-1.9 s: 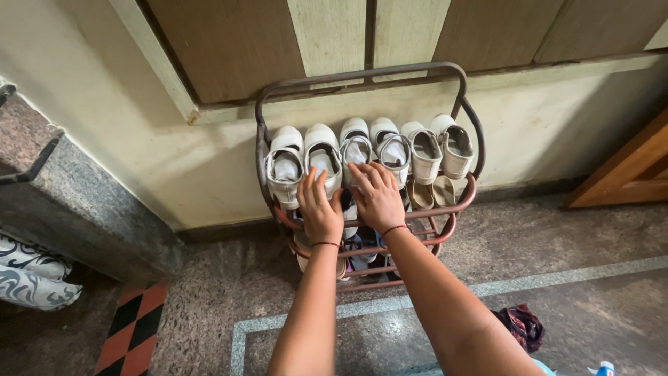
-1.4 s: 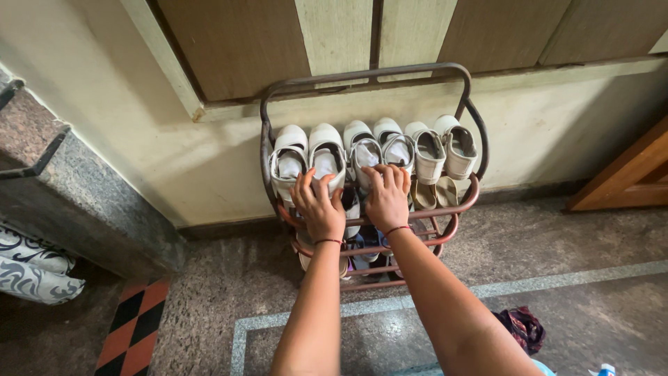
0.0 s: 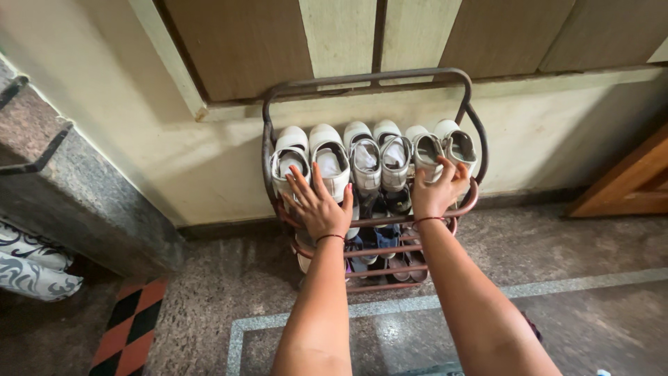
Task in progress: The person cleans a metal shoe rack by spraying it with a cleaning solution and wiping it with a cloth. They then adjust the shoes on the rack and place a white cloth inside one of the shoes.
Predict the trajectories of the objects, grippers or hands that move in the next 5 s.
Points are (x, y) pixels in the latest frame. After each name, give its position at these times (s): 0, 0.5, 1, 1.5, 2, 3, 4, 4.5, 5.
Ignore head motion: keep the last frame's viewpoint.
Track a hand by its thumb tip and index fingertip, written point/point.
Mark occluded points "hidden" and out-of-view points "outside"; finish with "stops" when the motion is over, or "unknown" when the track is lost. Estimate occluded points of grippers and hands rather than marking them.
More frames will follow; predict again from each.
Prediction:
white sock: (328, 163) (328, 163) (328, 163) (328, 163) (327, 157) (387, 205) (369, 244) (384, 223) (385, 226)
left hand: (349, 186)/(312, 162) (348, 186)/(314, 163) (349, 186)/(315, 163) (351, 187)/(312, 163) (346, 189)/(311, 164) (359, 223)/(334, 195) (358, 211)/(355, 208) (360, 187)/(356, 179) (351, 188)/(364, 183)
right hand: (421, 172)/(439, 160) (424, 169)/(442, 158) (452, 169)/(462, 161) (371, 164)/(371, 155) (330, 170)/(332, 168) (405, 191)/(389, 192) (374, 223)/(373, 198) (387, 184)/(387, 175) (394, 187)/(382, 179)

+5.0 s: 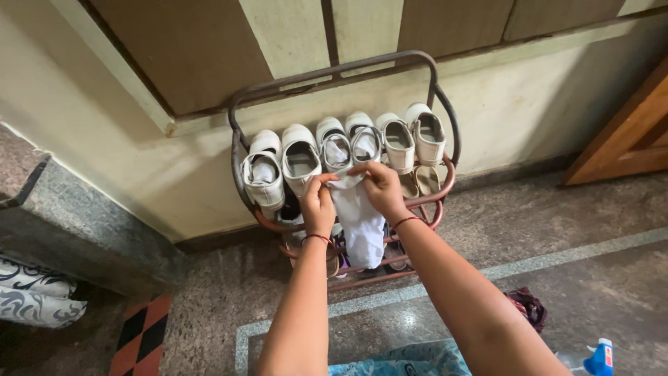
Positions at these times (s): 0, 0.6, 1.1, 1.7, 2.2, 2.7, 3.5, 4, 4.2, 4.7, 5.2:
left hand: (323, 185)/(335, 179) (335, 187)/(331, 169) stops
right hand: (367, 180)/(354, 173) (362, 180)/(358, 165) (365, 181)/(356, 175) (358, 179)/(360, 164) (362, 182)/(357, 175) (363, 181)/(356, 177) (355, 185)/(354, 167) (362, 183)/(353, 175) (362, 181)/(354, 172) (354, 181)/(356, 170) (360, 185)/(352, 169)

